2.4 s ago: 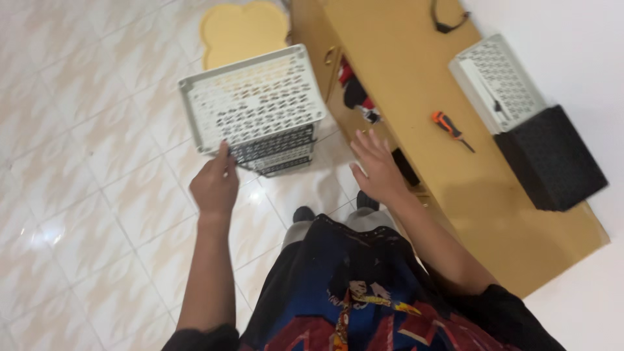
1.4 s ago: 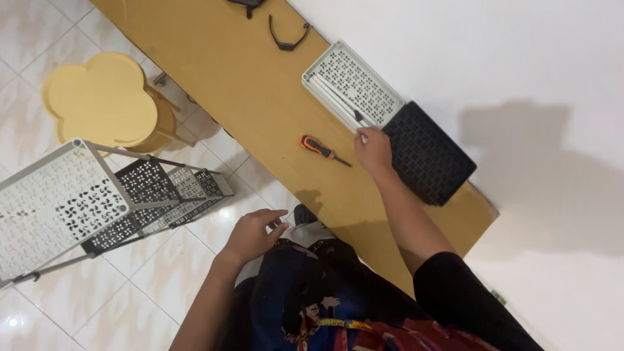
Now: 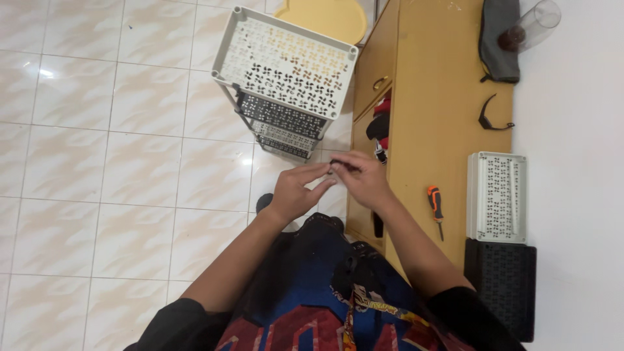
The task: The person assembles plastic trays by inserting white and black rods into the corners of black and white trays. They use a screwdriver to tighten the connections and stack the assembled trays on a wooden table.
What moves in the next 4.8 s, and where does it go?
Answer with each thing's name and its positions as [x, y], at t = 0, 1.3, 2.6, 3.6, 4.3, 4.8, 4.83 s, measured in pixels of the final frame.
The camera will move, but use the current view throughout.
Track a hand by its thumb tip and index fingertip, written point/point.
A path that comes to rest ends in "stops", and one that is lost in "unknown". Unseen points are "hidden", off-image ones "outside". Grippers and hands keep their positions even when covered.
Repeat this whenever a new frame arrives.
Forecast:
assembled tiered tray rack: [283, 93] [291, 89] [296, 114] [404, 347] outside outside outside
small black hook: [336, 163] hidden [343, 166] outside outside outside outside
left hand: [332, 181]/[328, 166] [308, 144]/[309, 114] [234, 132]/[242, 129] [385, 328]/[382, 324] outside outside outside
right hand: [334, 167]/[332, 156] [332, 125]/[329, 114] [346, 175]/[364, 156] outside outside outside outside

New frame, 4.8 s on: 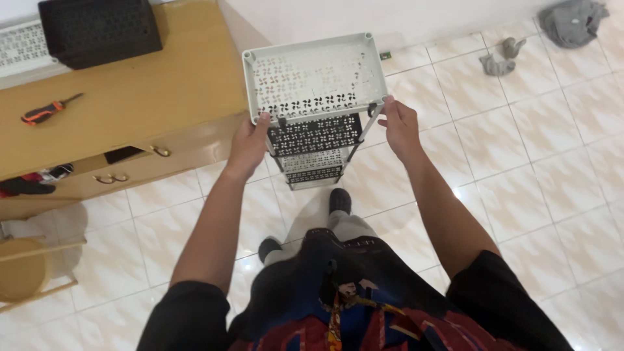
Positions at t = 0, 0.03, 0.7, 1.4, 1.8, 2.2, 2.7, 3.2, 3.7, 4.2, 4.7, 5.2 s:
assembled tiered tray rack: [314, 115] [315, 112] [305, 47] [314, 18] [320, 10] [238, 28] stops
small black hook: [371, 109] [373, 106] [367, 51] outside outside [369, 4] [369, 4] [369, 4] [369, 4] [369, 4] hidden hidden
black perforated tray: [100, 27] [100, 27] [100, 27] [100, 27] [100, 27] [100, 27] [100, 27] [100, 27] [100, 27] [100, 27] [100, 27] [64, 38]
left hand: [265, 114]/[270, 116] [265, 111]/[271, 112] [274, 77]/[270, 70] [277, 16]/[277, 15] [283, 1]/[285, 3] [268, 13]/[251, 11] [309, 163]/[292, 155] [330, 232]/[310, 218] [244, 273]/[224, 265] [126, 283]/[103, 276] [10, 228]/outside [1, 217]/outside
right hand: [389, 98]/[376, 103] [388, 95]/[376, 101] [373, 46]/[364, 52] outside/[368, 11] outside outside [365, 151]/[362, 142] [353, 215]/[343, 204] [265, 256]/[253, 247] [158, 245]/[144, 237] [67, 181]/[60, 169] [136, 80]/[127, 67]

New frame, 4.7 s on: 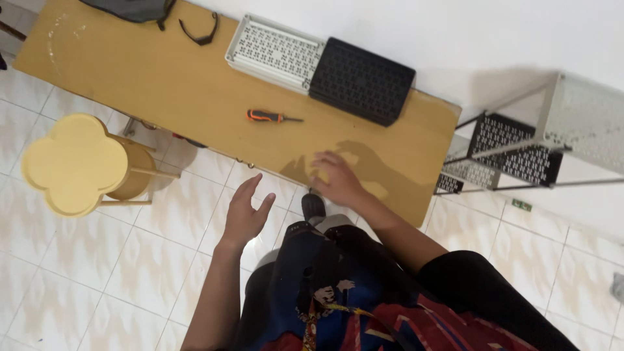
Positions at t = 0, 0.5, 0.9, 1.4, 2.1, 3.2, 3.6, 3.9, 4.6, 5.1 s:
black perforated tray: [364, 79] [375, 76] [367, 61] [232, 133] [182, 166] [179, 152] [193, 148] [210, 151] [225, 133] [231, 136]
orange and black screwdriver: [272, 117] [272, 117] [272, 117] [284, 119] [300, 122] [260, 44] [257, 40] [248, 45] stops
white rod: hidden hidden hidden hidden hidden hidden hidden hidden [280, 61] [260, 145]
left hand: [273, 197]/[260, 176] [271, 183]/[263, 164] [252, 179]/[247, 164] [194, 152]/[201, 147] [154, 201]/[160, 196] [171, 206]/[175, 201] [177, 198]/[182, 194] [191, 194]/[196, 192] [213, 181]/[199, 169] [214, 174]/[206, 158]
right hand: [313, 180]/[313, 167] [386, 126]/[386, 113] [382, 114]/[383, 109] [278, 172]/[276, 166] [308, 136]/[307, 116] [244, 58]/[245, 63] [245, 82]/[245, 78] [297, 77]/[295, 72] [304, 84]/[308, 80] [284, 146]/[283, 145]

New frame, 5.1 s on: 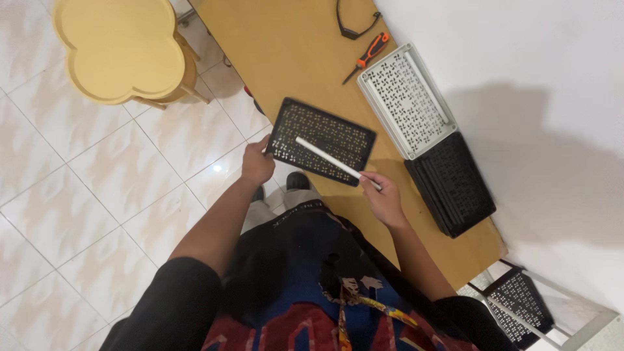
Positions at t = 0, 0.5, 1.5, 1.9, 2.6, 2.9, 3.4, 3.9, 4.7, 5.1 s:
black perforated tray: [321, 140] [321, 133] [334, 151] [332, 153] [328, 159] [333, 150] [337, 125] [332, 95] [326, 101] [325, 102]
white rod: [338, 163] [347, 170] [311, 138] [290, 142] [285, 135] [285, 129] [277, 110] [271, 73] [270, 81] [265, 80]
left hand: [270, 155]/[270, 135] [291, 184]/[302, 153] [292, 194]/[304, 161] [294, 195]/[303, 162] [299, 177]/[296, 150] [295, 149]/[286, 125] [298, 102]/[289, 120] [284, 57]/[280, 78] [285, 67]/[281, 87] [283, 75]/[279, 92]
right hand: [362, 180]/[358, 176] [369, 162]/[364, 162] [327, 141]/[323, 135] [294, 143]/[296, 135] [285, 130]/[287, 124] [287, 142]/[286, 132] [275, 127]/[278, 102] [271, 90]/[281, 56] [275, 110]/[277, 82] [275, 107]/[276, 89]

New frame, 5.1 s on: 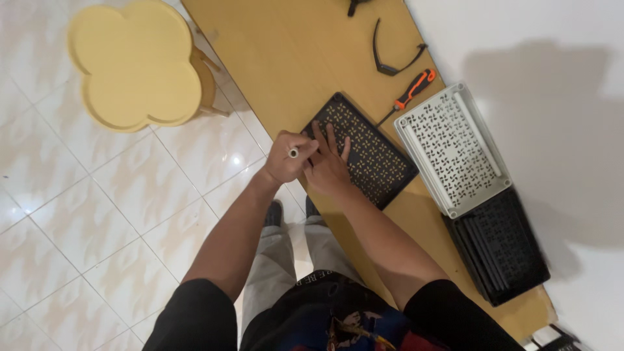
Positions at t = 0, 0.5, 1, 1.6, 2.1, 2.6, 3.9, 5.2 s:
black perforated tray: [359, 151] [358, 164] [345, 160] [345, 160] [325, 157] [275, 183] [329, 194] [357, 179]
white rod: [293, 153] [299, 152] [288, 126] [288, 126] [267, 119] [251, 95] [373, 250] [367, 257]
white rod: hidden hidden hidden hidden [397, 195] [340, 234] [386, 231] [392, 221]
left hand: [315, 145]/[309, 159] [307, 166]/[289, 147] [335, 253]/[332, 232] [337, 237]/[325, 232] [320, 209]/[316, 212] [252, 218]/[252, 199] [348, 184]/[358, 162] [351, 204]/[353, 183]
right hand: [303, 161]/[305, 139] [371, 221]/[375, 208] [361, 229]/[361, 209] [438, 193]/[439, 191] [414, 227]/[414, 219] [359, 256]/[354, 243] [400, 265]/[401, 243] [392, 234]/[400, 241]

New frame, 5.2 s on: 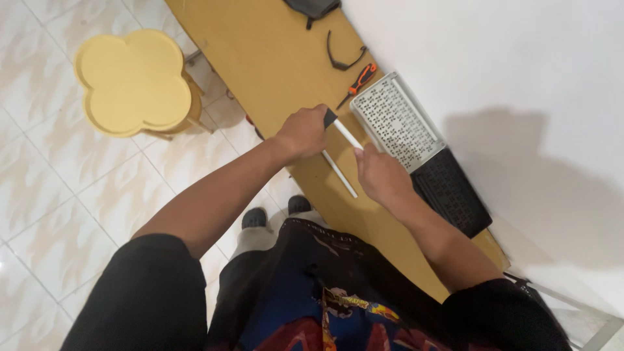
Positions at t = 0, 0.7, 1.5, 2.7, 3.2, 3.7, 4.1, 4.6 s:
black perforated tray: [326, 121] [333, 132] [331, 135] [347, 121] [341, 135] [321, 120] [326, 126] [319, 123]
white rod: [339, 174] [345, 182] [395, 159] [333, 173] hidden hidden hidden [328, 180]
white rod: [356, 144] [352, 151] [319, 206] [367, 185] [350, 200] [338, 181] [347, 187] [332, 193]
white rod: hidden hidden hidden hidden hidden [384, 135] [383, 137] [369, 125]
left hand: [321, 132]/[321, 118] [331, 142]/[334, 120] [295, 154]/[306, 124] [330, 158]/[334, 129] [318, 166]/[325, 138] [302, 143]/[300, 121] [315, 171]/[309, 101] [330, 105]/[333, 80]
right hand: [357, 152]/[366, 164] [341, 137]/[346, 153] [384, 151]/[381, 160] [338, 168]/[349, 174] [337, 173]/[336, 184] [398, 158]/[399, 158] [397, 158]/[400, 153] [384, 149]/[384, 133]

